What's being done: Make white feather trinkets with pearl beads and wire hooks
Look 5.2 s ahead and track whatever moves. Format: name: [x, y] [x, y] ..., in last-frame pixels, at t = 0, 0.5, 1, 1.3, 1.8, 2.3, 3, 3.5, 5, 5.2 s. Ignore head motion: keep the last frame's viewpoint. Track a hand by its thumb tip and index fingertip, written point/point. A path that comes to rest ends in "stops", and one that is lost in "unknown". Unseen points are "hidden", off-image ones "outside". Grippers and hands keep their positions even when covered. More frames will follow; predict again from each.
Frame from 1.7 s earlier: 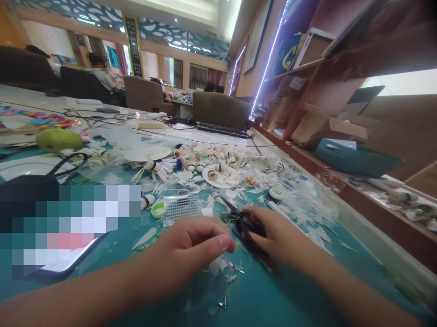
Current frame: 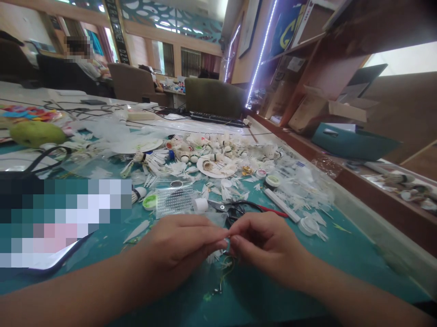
short pearl bead strand: [227, 242] [227, 244] [227, 247] [227, 248] [226, 249] [227, 253] [229, 248] [227, 257] [230, 267] [232, 265]
left hand: [221, 245]/[237, 250] [221, 249]/[231, 257] [223, 251]/[230, 260] [223, 252]/[226, 264] [221, 252]/[226, 266] [224, 258]/[233, 265] [226, 251]/[231, 256] [228, 251]/[226, 263] [238, 257]/[231, 272] [236, 256]/[232, 268]
right hand: [227, 244]/[226, 250] [232, 243]/[225, 248] [234, 248]/[225, 255] [237, 251]/[229, 258] [234, 253]/[225, 260] [235, 259]/[230, 268] [232, 255]/[231, 265] [229, 255]/[229, 263] [234, 255]/[240, 270] [233, 251]/[236, 263]

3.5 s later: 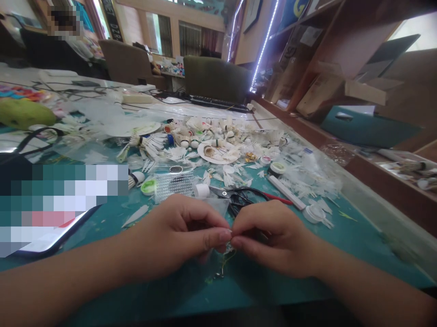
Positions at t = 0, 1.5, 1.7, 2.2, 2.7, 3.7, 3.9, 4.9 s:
short pearl bead strand: [229, 243] [233, 254] [234, 252] [234, 238] [235, 254] [234, 249] [232, 245] [230, 246]
left hand: [230, 238]/[228, 249] [242, 244]/[234, 260] [239, 243]/[235, 256] [234, 234]/[234, 242] [238, 244]/[245, 226] [238, 239]/[241, 244] [237, 238]/[239, 244] [236, 233]/[234, 246]
right hand: [232, 242]/[231, 249] [237, 242]/[243, 257] [236, 238]/[238, 250] [235, 228]/[239, 232] [238, 228]/[240, 236] [231, 242]/[236, 241] [232, 243]/[237, 243] [226, 248]/[231, 247]

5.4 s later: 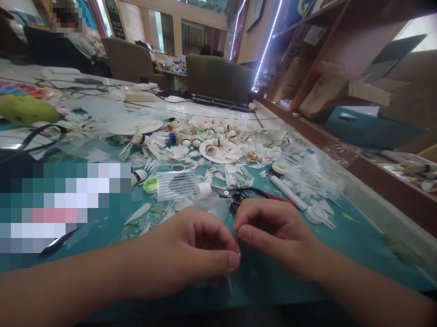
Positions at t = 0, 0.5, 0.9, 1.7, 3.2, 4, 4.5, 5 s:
short pearl bead strand: [229, 281] [212, 299] [213, 286] hidden hidden hidden hidden hidden
small trimmed white feather: hidden hidden hidden hidden [245, 209] [243, 213] [234, 214] [231, 220]
left hand: [247, 264]/[235, 268] [238, 284]/[229, 293] [232, 274]/[228, 279] [222, 192]/[222, 182] [234, 226]/[236, 217] [237, 226]/[237, 219] [237, 234]/[238, 229] [230, 235]/[232, 243]
right hand: [235, 233]/[237, 239] [243, 248]/[248, 263] [240, 229]/[239, 239] [222, 254]/[211, 248] [240, 213]/[235, 200] [243, 213]/[244, 218] [238, 218]/[243, 219] [232, 222]/[231, 223]

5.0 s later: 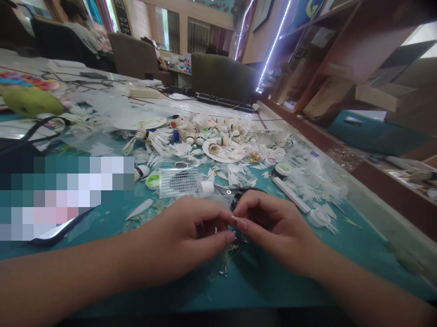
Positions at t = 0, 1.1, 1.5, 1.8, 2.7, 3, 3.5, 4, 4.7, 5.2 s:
black-handled scissors: [238, 196] [238, 196] [238, 196] [238, 197] [241, 209] [240, 211] [231, 219] [226, 221] stops
red-handled pliers: [272, 198] [272, 198] hidden hidden [256, 194] [252, 195] [245, 192] [262, 164] [305, 178] [271, 193]
small trimmed white feather: [234, 219] [230, 229] [238, 216] [237, 209] [238, 211] [238, 212] [239, 213] [239, 212] [240, 215] [238, 222]
left hand: [233, 235]/[234, 243] [236, 228]/[227, 247] [233, 216]/[231, 230] [229, 211]/[227, 223] [230, 211]/[224, 227] [231, 212]/[225, 229] [230, 214]/[231, 229] [231, 212]/[230, 226] [234, 216]/[233, 227] [237, 223]/[234, 236]
right hand: [235, 222]/[235, 223] [230, 229]/[230, 230] [246, 210]/[245, 210] [252, 208]/[246, 209] [267, 194]/[258, 195] [262, 199]/[255, 193] [263, 191]/[260, 192] [275, 181]/[271, 185] [263, 195]/[261, 189] [234, 230]/[242, 221]

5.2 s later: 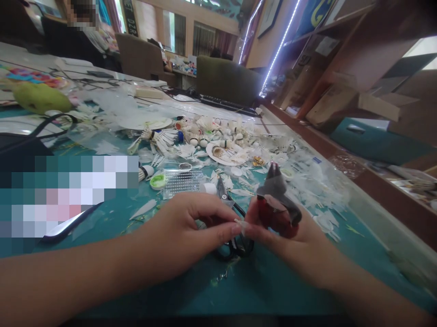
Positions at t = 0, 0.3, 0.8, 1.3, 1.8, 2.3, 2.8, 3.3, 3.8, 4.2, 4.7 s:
red-handled pliers: [277, 198] [262, 204] [251, 208] [259, 193] [256, 191] [276, 179] [257, 199] [254, 202] stops
small trimmed white feather: [243, 225] [244, 223] [243, 219] [241, 215] [234, 219] [235, 193] [233, 197] [228, 200] [229, 202] [229, 201] [232, 205]
left hand: [242, 227]/[239, 239] [238, 221]/[240, 232] [239, 218]/[243, 220] [236, 214]/[241, 223] [236, 217]/[230, 226] [228, 194]/[227, 197] [225, 198]/[226, 201] [224, 197]/[228, 202] [226, 200]/[231, 207] [225, 198]/[228, 207] [229, 198]/[234, 206]
right hand: [239, 234]/[247, 225] [247, 224]/[241, 215] [247, 227]/[241, 224] [248, 203]/[244, 194] [246, 202]/[245, 187] [260, 190]/[263, 168] [262, 204]/[254, 185] [260, 206]/[251, 188] [262, 206]/[250, 191] [267, 201]/[255, 185] [251, 213]/[248, 204]

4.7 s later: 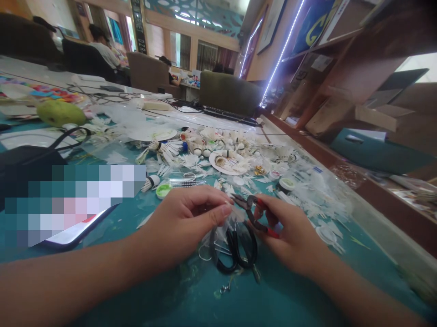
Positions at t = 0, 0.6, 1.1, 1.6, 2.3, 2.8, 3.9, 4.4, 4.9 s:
red-handled pliers: [255, 211] [266, 213] [271, 211] [263, 216] [264, 198] [271, 200] [258, 214] stops
small trimmed white feather: [236, 215] [242, 228] [244, 229] [244, 232] [243, 231] [244, 231] [238, 216] stops
left hand: [233, 208]/[237, 216] [242, 226]/[247, 236] [242, 232]/[249, 237] [244, 233]/[244, 238] [240, 230]/[240, 239] [241, 229]/[241, 239] [232, 213]/[235, 221] stops
right hand: [254, 223]/[251, 214] [243, 230]/[243, 223] [248, 229]/[247, 221] [244, 232]/[244, 226] [258, 213]/[250, 203] [264, 211]/[265, 197] [258, 214]/[257, 213] stops

